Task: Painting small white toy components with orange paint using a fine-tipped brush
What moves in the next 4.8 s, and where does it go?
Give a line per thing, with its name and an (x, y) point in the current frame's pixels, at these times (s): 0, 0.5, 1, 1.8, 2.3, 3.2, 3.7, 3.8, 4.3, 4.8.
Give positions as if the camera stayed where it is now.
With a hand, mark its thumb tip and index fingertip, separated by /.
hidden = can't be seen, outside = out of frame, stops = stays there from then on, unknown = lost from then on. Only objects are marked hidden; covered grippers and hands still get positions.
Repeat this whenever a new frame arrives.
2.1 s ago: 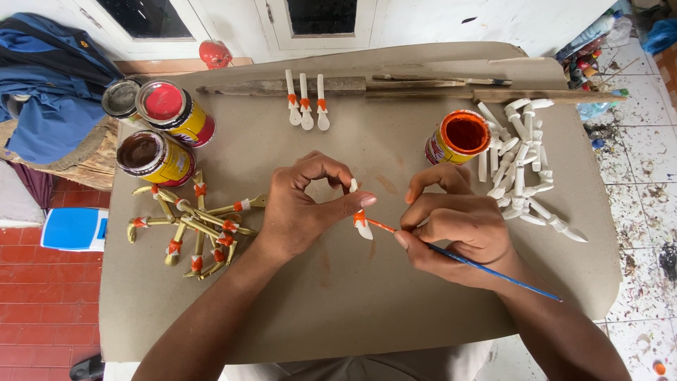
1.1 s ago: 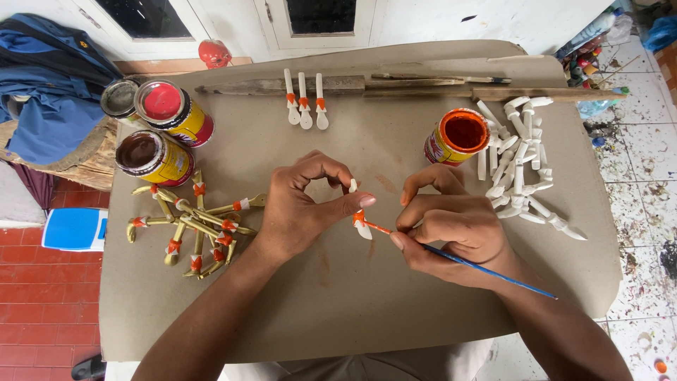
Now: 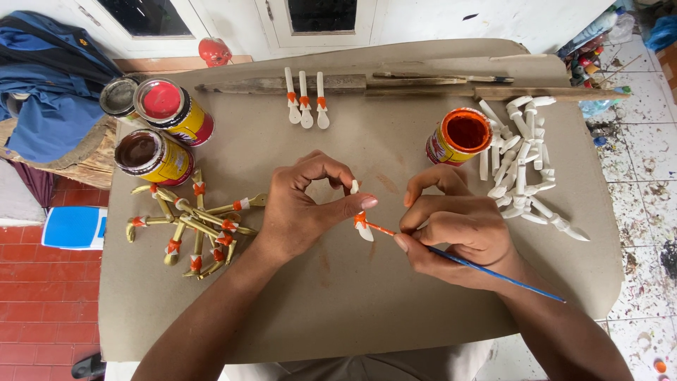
small white toy arm with orange band: (360, 215) (360, 215) (359, 215) (361, 215) (360, 215) (365, 210) (361, 198) stops
fine blue-handled paintbrush: (464, 261) (462, 264) (459, 264) (456, 267) (459, 266) (480, 257) (477, 257) (473, 256) (462, 261) (459, 266)
left hand: (372, 200)/(353, 190) (372, 199)/(353, 190) (373, 198)/(354, 190) (373, 198)/(353, 192) (373, 198)/(353, 192) (368, 191)/(364, 179) (363, 183)/(370, 164) (363, 184)/(370, 161) (366, 186)/(372, 167) (367, 187)/(372, 169)
right hand: (399, 233)/(421, 255) (398, 234)/(418, 254) (394, 234)/(413, 254) (392, 233)/(413, 255) (395, 232)/(416, 256) (412, 225)/(454, 239) (409, 222)/(447, 241) (405, 221)/(438, 240) (396, 226)/(430, 243) (393, 228)/(430, 247)

